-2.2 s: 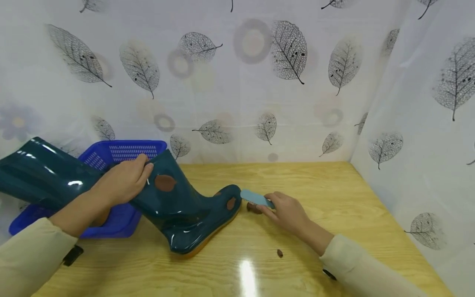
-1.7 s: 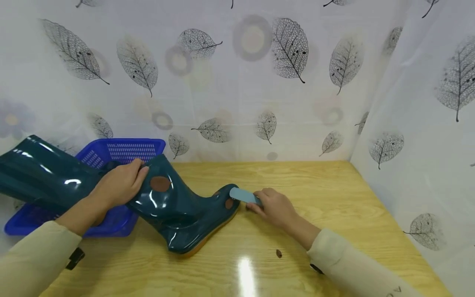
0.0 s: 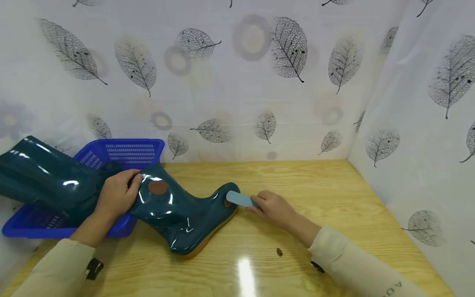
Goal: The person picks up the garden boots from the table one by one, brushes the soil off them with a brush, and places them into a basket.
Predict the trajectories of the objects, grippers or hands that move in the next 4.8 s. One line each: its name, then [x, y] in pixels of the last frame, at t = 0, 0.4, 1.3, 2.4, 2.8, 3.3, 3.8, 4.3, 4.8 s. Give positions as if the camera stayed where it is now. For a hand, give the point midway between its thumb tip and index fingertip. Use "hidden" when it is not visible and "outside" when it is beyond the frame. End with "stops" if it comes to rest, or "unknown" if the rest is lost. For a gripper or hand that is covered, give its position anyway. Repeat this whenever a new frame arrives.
light blue scrub brush: [242, 200] [237, 212] [242, 200] [241, 200] [236, 210] [242, 197] [235, 209] [242, 199] [246, 194]
right hand: [249, 207] [246, 215] [248, 205] [249, 204] [245, 213] [250, 202] [244, 212] [249, 204] [254, 198]

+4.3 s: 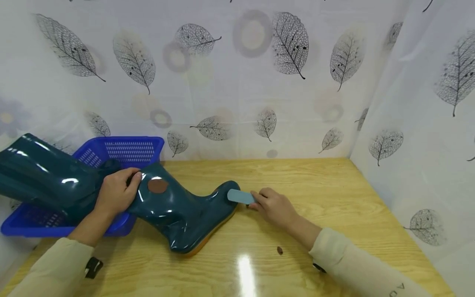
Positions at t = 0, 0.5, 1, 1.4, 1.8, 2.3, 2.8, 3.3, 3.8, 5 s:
light blue scrub brush: [243, 197] [247, 192] [245, 193] [245, 193] [245, 193] [233, 193] [223, 194] [202, 186] [176, 183] [175, 184]
large brown soil patch: [157, 186] [157, 186] [157, 186] [157, 186] [156, 184] [163, 181] [168, 180] [176, 182] hidden [176, 175]
right hand: [250, 202] [254, 196] [254, 197] [252, 198] [253, 197] [241, 197] [231, 197] [212, 191] [188, 186] [188, 186]

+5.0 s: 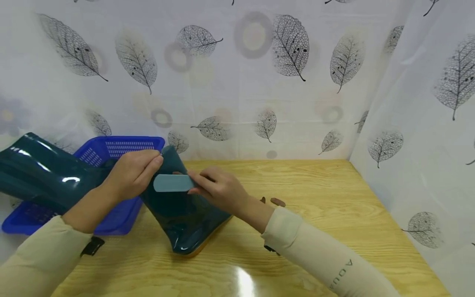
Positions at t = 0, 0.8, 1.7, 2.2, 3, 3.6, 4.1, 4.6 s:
light blue scrub brush: [177, 183] [188, 186] [193, 187] [176, 186] [199, 185] [186, 183] [198, 186] [207, 196]
large brown soil patch: [177, 174] [176, 175] [174, 180] [178, 176] [176, 180] hidden hidden [194, 185]
right hand: [189, 185] [198, 187] [202, 190] [190, 190] [208, 189] [196, 186] [208, 189] [216, 198]

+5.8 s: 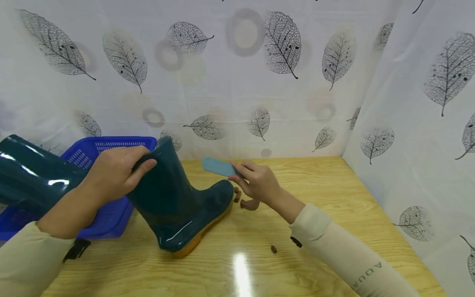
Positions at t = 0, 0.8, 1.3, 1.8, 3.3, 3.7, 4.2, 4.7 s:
light blue scrub brush: [221, 168] [231, 168] [227, 182] [226, 194] [235, 215] [241, 217] [251, 223] [249, 214]
small brown soil clump: hidden [212, 203] [219, 216] [221, 216] [224, 219] [230, 221] [242, 228] [244, 226]
left hand: [151, 164] [145, 162] [140, 174] [132, 181] [136, 173] [135, 175] [138, 173] [141, 175]
right hand: [229, 173] [237, 173] [235, 185] [234, 198] [243, 218] [250, 220] [260, 224] [257, 216]

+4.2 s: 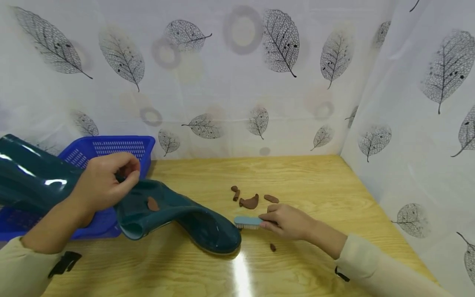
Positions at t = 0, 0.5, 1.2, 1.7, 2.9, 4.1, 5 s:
dark green rubber boot: [176, 211] [175, 212] [172, 214] [170, 214] [168, 216] stops
light blue scrub brush: [250, 222] [248, 213] [220, 202] [176, 197] [170, 207] [165, 214] [167, 216]
left hand: [135, 173] [138, 174] [147, 173] [147, 169] [143, 178] [141, 174] [139, 174]
right hand: [258, 223] [256, 215] [230, 207] [187, 201] [181, 207] [175, 215] [177, 216]

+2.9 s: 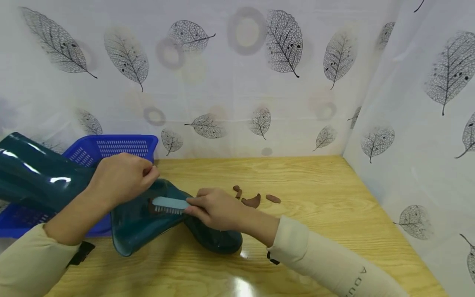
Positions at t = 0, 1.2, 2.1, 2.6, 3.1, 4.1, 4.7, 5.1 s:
light blue scrub brush: [173, 205] [168, 213] [170, 214] [164, 195] [171, 214] [171, 207] [168, 215] [169, 199]
right hand: [184, 206] [178, 214] [180, 215] [174, 200] [181, 213] [182, 209] [177, 216] [176, 203]

